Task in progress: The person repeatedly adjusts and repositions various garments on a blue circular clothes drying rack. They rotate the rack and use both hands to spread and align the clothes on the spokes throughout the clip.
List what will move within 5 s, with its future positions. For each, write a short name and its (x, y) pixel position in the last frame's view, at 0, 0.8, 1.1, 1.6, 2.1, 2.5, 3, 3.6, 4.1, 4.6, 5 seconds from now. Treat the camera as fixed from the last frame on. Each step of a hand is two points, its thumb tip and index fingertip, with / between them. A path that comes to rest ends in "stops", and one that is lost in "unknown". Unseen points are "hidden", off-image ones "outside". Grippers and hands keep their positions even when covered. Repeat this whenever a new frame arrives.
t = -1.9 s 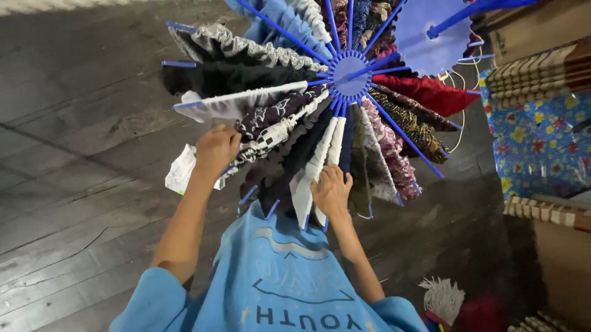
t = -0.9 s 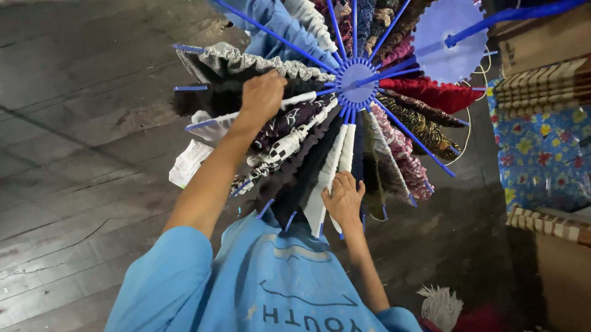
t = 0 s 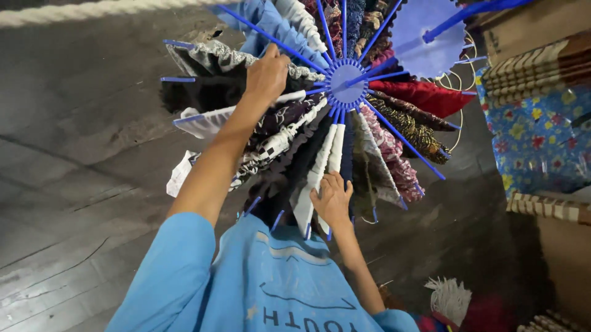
left hand: (283, 64)/(285, 67) (298, 73)/(298, 72) (306, 133)/(305, 136) (316, 151)/(317, 146) (324, 164)/(320, 150) (324, 145)/(320, 135) (338, 141)/(338, 122) (329, 152)/(332, 141) (330, 166)/(331, 154) (339, 185)/(342, 173) (326, 194)/(326, 184)
right hand: (313, 191)/(321, 185) (312, 191)/(319, 186) (335, 183)/(341, 167) (344, 184)/(346, 178) (374, 178)/(386, 156) (373, 179)/(377, 167) (363, 181)/(363, 174) (342, 189)/(344, 176) (328, 194)/(331, 177) (357, 201)/(364, 190) (339, 220)/(342, 207)

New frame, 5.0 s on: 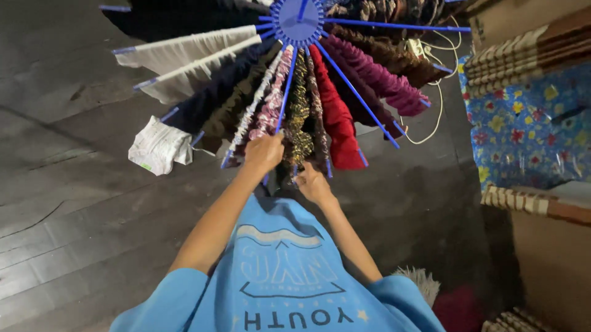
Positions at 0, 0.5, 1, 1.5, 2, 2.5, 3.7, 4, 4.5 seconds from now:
blue circular drying rack: (298, 18) (298, 21) (293, 19) (294, 17) (295, 16) (293, 12) (287, 11) (283, 15) (289, 11)
red garment: (336, 113) (326, 111) (321, 121) (323, 129) (324, 123) (293, 110) stops
magenta garment: (380, 79) (380, 79) (380, 79) (380, 79) (380, 79) (380, 79) (355, 90) (348, 101) (335, 100)
left hand: (281, 146)/(282, 137) (294, 133)/(294, 118) (321, 119)/(320, 107) (329, 89)/(325, 76) (324, 77)/(319, 62) (303, 94)/(301, 81) (335, 76)/(339, 61) (335, 75)/(335, 75) (341, 107)/(337, 112)
right hand: (295, 178)/(300, 165) (328, 161)/(331, 150) (350, 155)/(352, 146) (375, 135)/(378, 126) (368, 147)/(363, 126) (366, 148)/(362, 128) (367, 135)/(369, 119) (359, 143)/(360, 128) (353, 146)/(356, 132)

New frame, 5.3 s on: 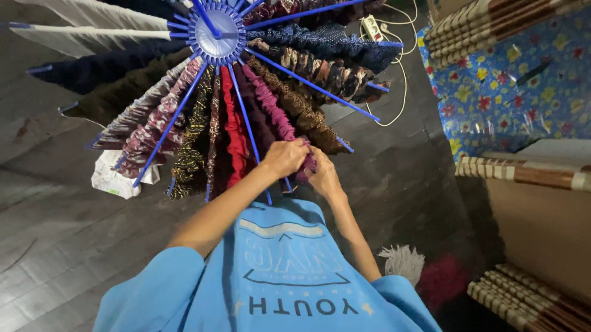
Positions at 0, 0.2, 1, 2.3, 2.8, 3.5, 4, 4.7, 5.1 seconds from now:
blue circular drying rack: (217, 34) (214, 35) (212, 43) (220, 45) (232, 45) (247, 54) (237, 50) stops
magenta garment: (277, 118) (277, 117) (289, 134) stops
brown patterned garment: (297, 106) (297, 106) (303, 112) (305, 121) (313, 123) (307, 134) (320, 136) stops
black and tan floral garment: (316, 70) (316, 70) (316, 70) (316, 70) (316, 70) (316, 70) (328, 77) (358, 81) (360, 90)
left hand: (307, 154)/(306, 156) (301, 143)/(300, 143) (303, 106)/(301, 106) (305, 109)/(299, 100) (313, 116)/(301, 111) (307, 123)/(300, 113) (299, 89)/(303, 81) (319, 86)/(317, 76) (303, 95)/(300, 81)
right hand: (305, 170)/(309, 146) (305, 171)/(308, 147) (338, 146)/(337, 138) (334, 159)/(332, 146) (306, 95)/(292, 91) (328, 142)/(326, 139) (343, 153)/(336, 153) (367, 117)/(358, 91) (363, 122)/(352, 105)

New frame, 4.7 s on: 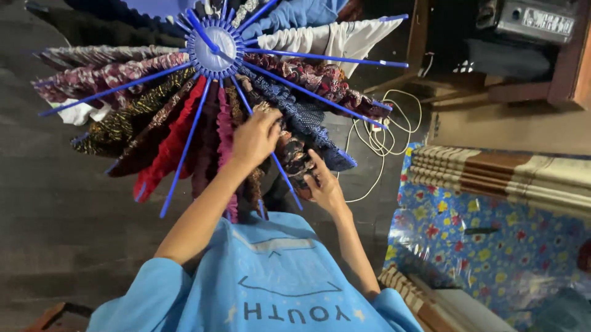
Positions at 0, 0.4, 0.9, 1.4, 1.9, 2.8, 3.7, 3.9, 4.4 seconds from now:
blue circular drying rack: (215, 49) (214, 50) (216, 57) (217, 56) (219, 58) (217, 59) (220, 63) (219, 57) (219, 55)
black and tan floral garment: (282, 143) (279, 146) (276, 158) (274, 166) stops
navy dotted garment: (303, 118) (303, 118) (303, 118) (298, 141) (293, 142) (292, 148) (295, 153) stops
maroon patterned garment: (319, 83) (319, 83) (319, 83) (319, 83) (319, 83) (319, 83) (313, 123) (315, 112) (318, 114)
left hand: (278, 127)/(281, 117) (261, 125)/(264, 112) (248, 113)/(249, 97) (269, 118)/(272, 109) (259, 114)/(257, 96) (273, 123)/(270, 109) (290, 158)/(288, 141) (290, 160)/(289, 148) (295, 108)/(291, 87)
right hand: (307, 179)/(311, 153) (301, 182)/(299, 160) (296, 193)/(294, 170) (316, 174)/(329, 157) (315, 172)/(314, 162) (313, 174)/(308, 156) (346, 141)/(342, 134) (353, 130)/(355, 111) (347, 132)/(349, 121)

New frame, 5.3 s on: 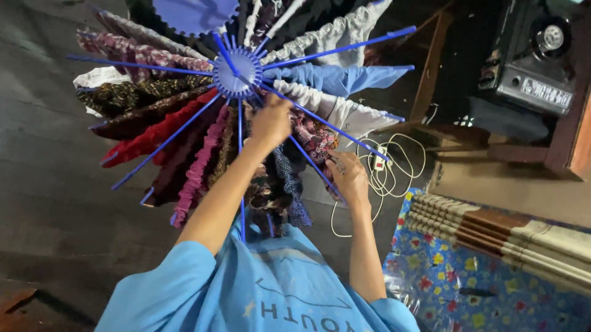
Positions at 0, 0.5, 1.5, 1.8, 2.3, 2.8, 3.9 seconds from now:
black and tan floral garment: (260, 180) (260, 180) (260, 180) (260, 180) (260, 180) hidden (254, 169)
white garment: (337, 109) (337, 109) (324, 103) (322, 106) (324, 109) (328, 115) (338, 109)
left hand: (287, 122)/(292, 112) (271, 114)/(276, 101) (290, 122)/(294, 108) (287, 115)/(291, 100) (284, 99)/(286, 95) (297, 100)/(297, 99) (248, 151)/(247, 139)
right hand: (326, 163)/(327, 151) (318, 158)/(323, 150) (319, 104)/(322, 97) (335, 111)/(337, 105) (335, 113)/(338, 108) (357, 125)/(358, 118) (370, 142)/(374, 129)

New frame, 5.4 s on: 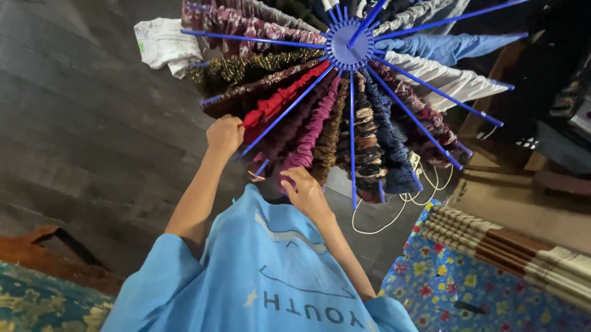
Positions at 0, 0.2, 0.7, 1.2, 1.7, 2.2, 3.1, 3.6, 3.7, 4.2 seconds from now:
red garment: (277, 100) (274, 101) (284, 96) (299, 90) (307, 82) (273, 105) (273, 105) (273, 105) (273, 105) (283, 105)
magenta garment: (311, 132) (314, 128) (320, 124) (317, 138) (317, 138) (313, 143) (315, 133) stops
brown patterned garment: (331, 131) (331, 131) (331, 131) (342, 127) (342, 128) (340, 135) (334, 135) (334, 133) (335, 134) (340, 136)
left hand: (243, 129)/(241, 125) (260, 118)/(258, 111) (280, 116)/(276, 102) (292, 104)/(290, 98) (298, 95)/(299, 85) (324, 115)/(327, 109) (316, 140)/(318, 129) (278, 156)/(277, 151) (277, 156)/(278, 152) (260, 130)/(255, 127)
right hand: (282, 182)/(280, 173) (278, 178)/(278, 169) (282, 170)/(282, 161) (326, 149)/(334, 133) (328, 160)/(332, 141) (329, 178)/(332, 152) (320, 188)/(328, 174) (326, 187)/(333, 175) (329, 189)/(337, 175) (339, 189)/(346, 176)

